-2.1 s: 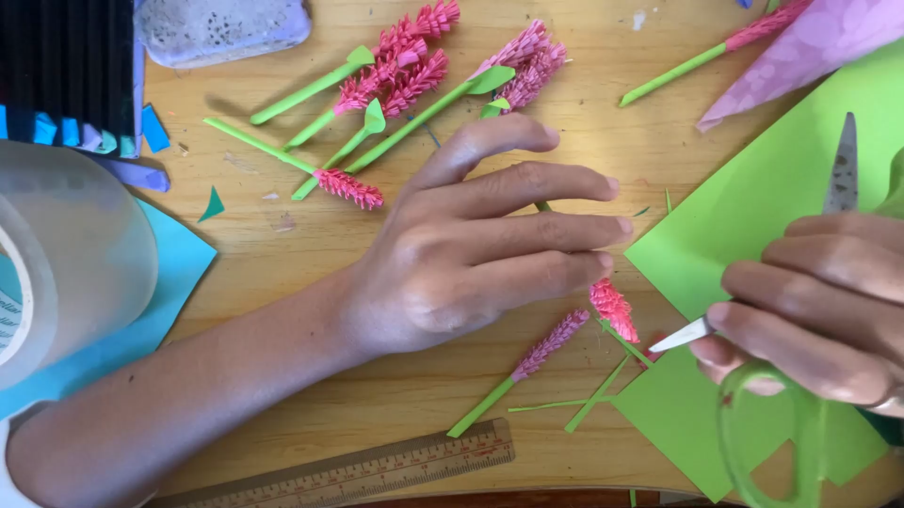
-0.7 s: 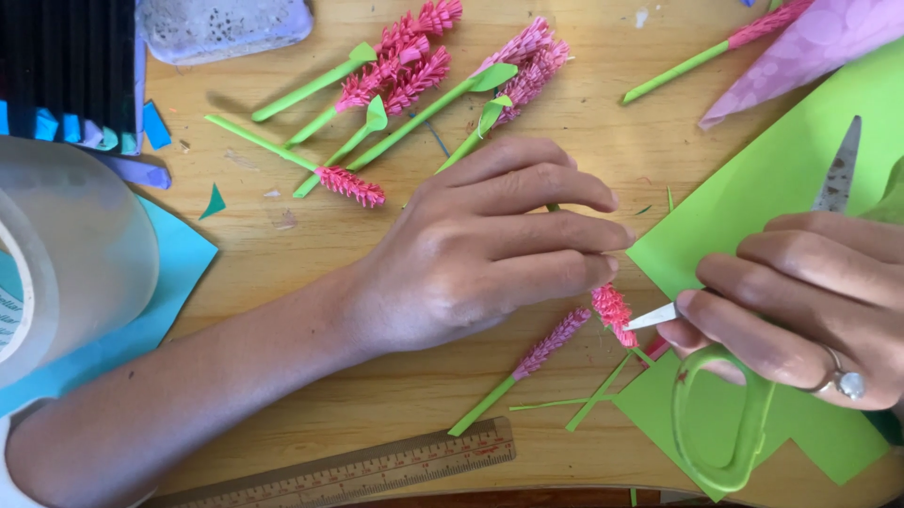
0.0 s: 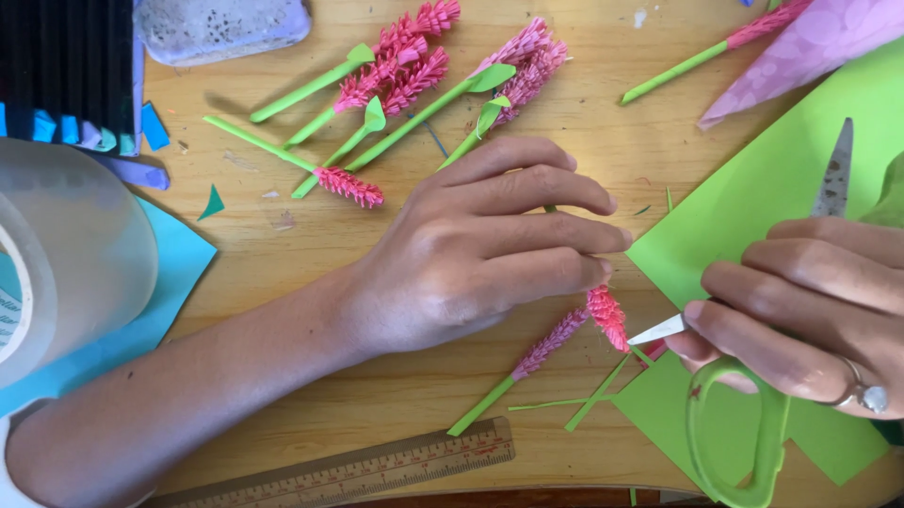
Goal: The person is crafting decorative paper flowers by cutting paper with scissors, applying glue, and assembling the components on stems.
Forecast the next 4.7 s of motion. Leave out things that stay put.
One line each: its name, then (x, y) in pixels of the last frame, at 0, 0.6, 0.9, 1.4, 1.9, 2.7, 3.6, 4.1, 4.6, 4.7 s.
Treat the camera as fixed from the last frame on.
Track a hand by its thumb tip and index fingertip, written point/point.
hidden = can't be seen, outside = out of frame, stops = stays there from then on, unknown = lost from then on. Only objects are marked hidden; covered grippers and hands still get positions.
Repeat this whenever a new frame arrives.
green-handled scissors: (784, 332) (771, 324) (778, 324) (767, 317) (803, 326) (779, 312) (880, 289) (865, 280) (850, 280) (848, 282)
coral-pink paper flower with green stem: (599, 296) (599, 301) (600, 301) (600, 309) (595, 301) (595, 291) (634, 159) (632, 180) (615, 172) (618, 175)
left hand: (599, 263)/(580, 274) (602, 271)/(575, 279) (598, 269)/(580, 279) (611, 288)/(581, 295) (593, 271)/(580, 281) (607, 253)/(572, 274) (585, 211)/(613, 165) (595, 202)/(627, 166) (606, 211)/(611, 188) (604, 226)/(610, 197)
right hand: (673, 347)/(693, 308) (659, 349)/(680, 305) (667, 347)/(687, 308) (652, 340)/(676, 303) (718, 328)/(718, 303) (677, 333)/(692, 307) (825, 225)/(825, 212) (792, 207)/(817, 191) (802, 211)/(820, 194) (816, 235)/(808, 205)

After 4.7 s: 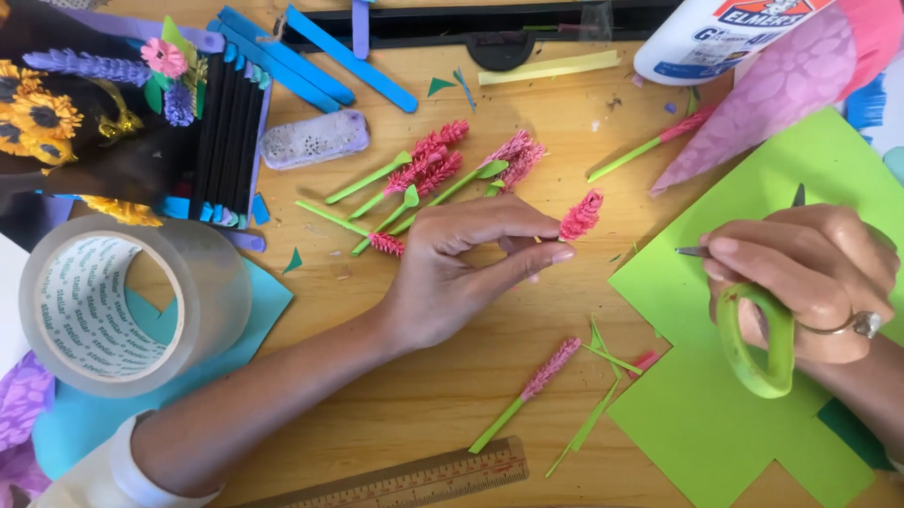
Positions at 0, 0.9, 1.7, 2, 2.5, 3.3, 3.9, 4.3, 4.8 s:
green-handled scissors: (756, 301) (795, 312) (757, 334) (749, 355) (814, 351) (720, 344) (719, 339) stops
coral-pink paper flower with green stem: (571, 229) (623, 319) (628, 323) (631, 325) (601, 244) (571, 300) (578, 314) (578, 298) (585, 312)
left hand: (566, 262)/(567, 243) (610, 365)/(628, 333) (620, 365)/(633, 340) (621, 369)/(636, 347) (570, 263)/(596, 236) (521, 264)/(554, 284) (549, 274)/(572, 287) (558, 270)/(574, 264) (566, 281)/(575, 286)
right hand: (727, 268)/(721, 247) (717, 310)/(717, 295) (698, 326)/(709, 297) (703, 357)/(703, 308) (753, 313)/(752, 257) (630, 355)/(630, 351) (646, 370)/(621, 329) (651, 378)/(629, 338) (654, 379)/(630, 329)

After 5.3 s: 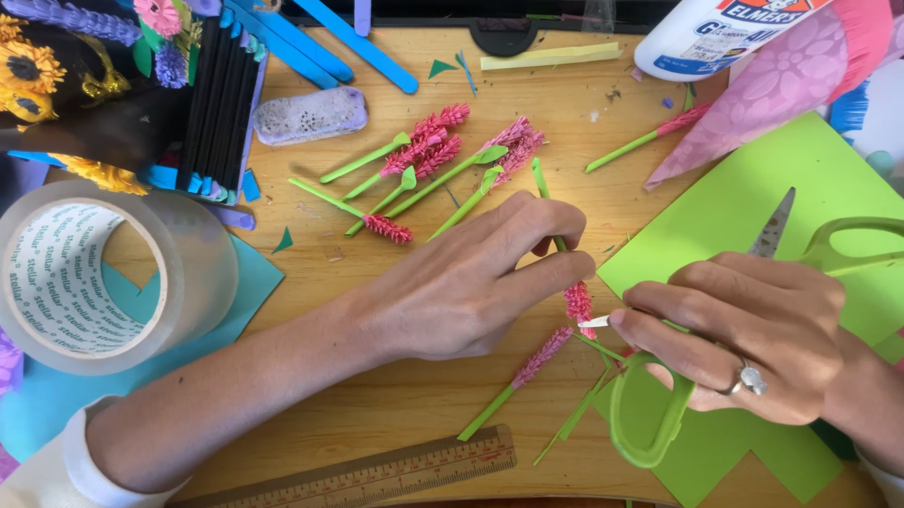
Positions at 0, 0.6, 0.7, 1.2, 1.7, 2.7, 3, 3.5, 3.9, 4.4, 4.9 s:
green-handled scissors: (720, 327) (729, 341) (728, 338) (724, 337) (724, 337) (721, 331) (724, 336) (735, 344) stops
coral-pink paper flower with green stem: (575, 289) (573, 290) (576, 293) (577, 300) (578, 300) (580, 308) (577, 299) (580, 305) stops
left hand: (536, 262)/(573, 268) (528, 260)/(581, 267) (532, 263)/(584, 271) (581, 274)/(575, 276) (562, 284)/(585, 289) (590, 282)/(575, 282) (542, 269)/(587, 273) (538, 271)/(593, 283) (557, 292)/(594, 296) (544, 279)/(591, 286) (567, 286)/(590, 305)
right hand: (645, 357)/(619, 319) (652, 374)/(627, 331) (648, 371)/(625, 330) (652, 372)/(622, 330) (650, 367)/(624, 331) (645, 362)/(621, 323) (651, 368)/(625, 331) (655, 375)/(634, 339) stops

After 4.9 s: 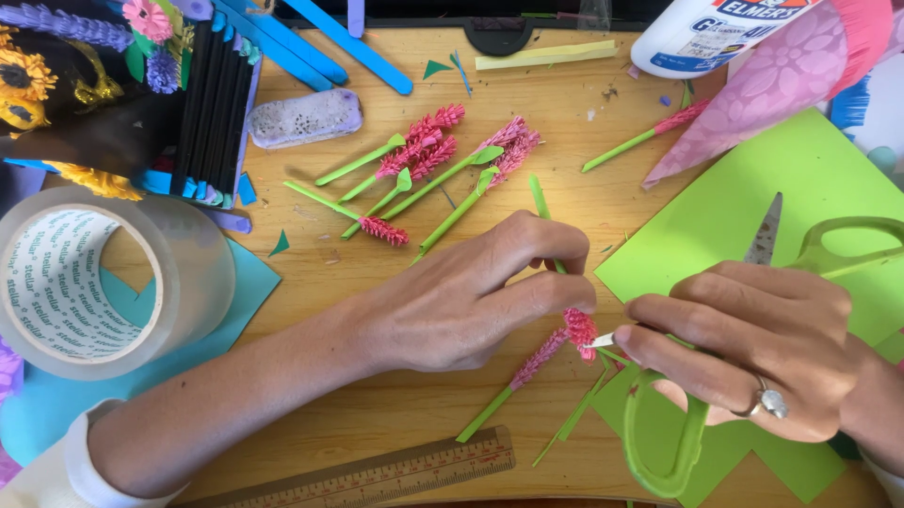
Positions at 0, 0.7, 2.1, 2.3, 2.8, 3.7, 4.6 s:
left hand: (562, 288)/(587, 307) (560, 286)/(598, 298) (569, 300)/(593, 282) (570, 293)/(592, 278) (549, 291)/(597, 298) (545, 295)/(590, 296) (547, 300)/(586, 291)

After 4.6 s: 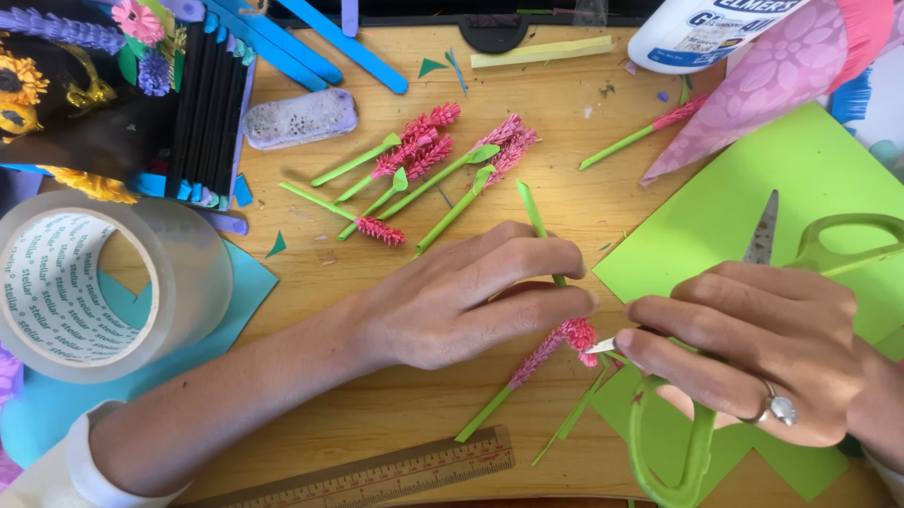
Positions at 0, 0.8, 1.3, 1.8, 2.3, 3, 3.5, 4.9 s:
green-handled scissors: (730, 347) (760, 356) (747, 361) (736, 362) (725, 356) (728, 360) (738, 356) (723, 354)
coral-pink paper flower with green stem: (573, 325) (559, 293) (559, 316) (563, 324) (570, 341) (571, 327) (571, 329) (564, 314)
left hand: (540, 300)/(579, 291) (525, 278)/(572, 244) (555, 295)/(569, 275) (554, 314)/(567, 294) (557, 333)/(577, 312) (552, 323)/(574, 296) (561, 319)/(579, 298) (547, 308)/(566, 287)
right hand: (650, 382)/(627, 338) (711, 421)/(669, 364) (691, 417)/(654, 364) (675, 409)/(639, 364) (655, 391)/(627, 350) (649, 385)/(627, 362) (681, 409)/(639, 356) (662, 395)/(629, 357)

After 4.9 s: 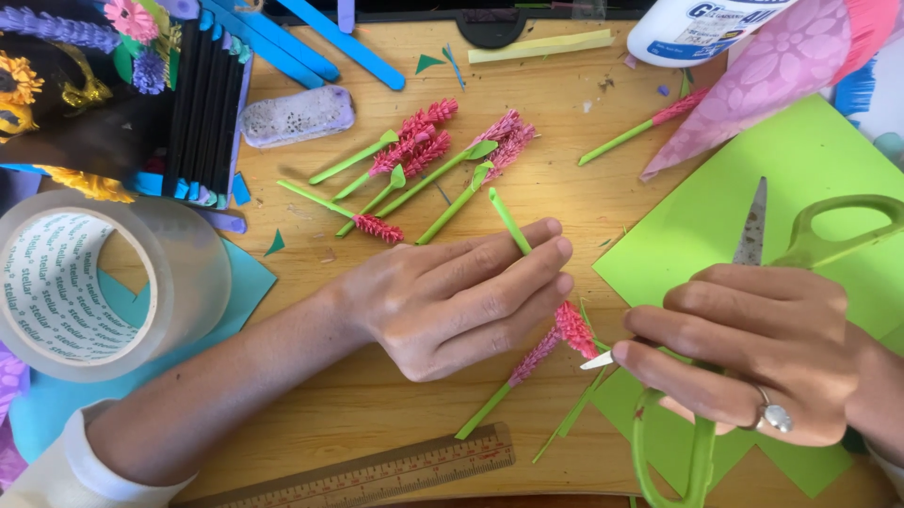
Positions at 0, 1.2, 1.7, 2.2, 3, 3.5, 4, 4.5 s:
green-handled scissors: (723, 350) (723, 346) (738, 342) (723, 344) (728, 351) (718, 347) (804, 253) (745, 312)
coral-pink paper flower with green stem: (562, 310) (562, 310) (560, 313) (561, 317) (556, 319) (561, 328) (565, 241) (590, 288)
left hand: (545, 304)/(564, 283) (539, 306)/(557, 288) (541, 308)/(549, 293) (548, 308)/(546, 302) (544, 313)/(542, 307) (539, 324)/(544, 316) (551, 274)/(562, 247) (570, 322)/(590, 299)
right hand: (661, 391)/(628, 353) (658, 386)/(625, 345) (668, 395)/(636, 339) (650, 375)/(626, 341) (669, 399)/(632, 359) (647, 378)/(621, 346) (731, 232)/(728, 217) (697, 298)/(713, 343)

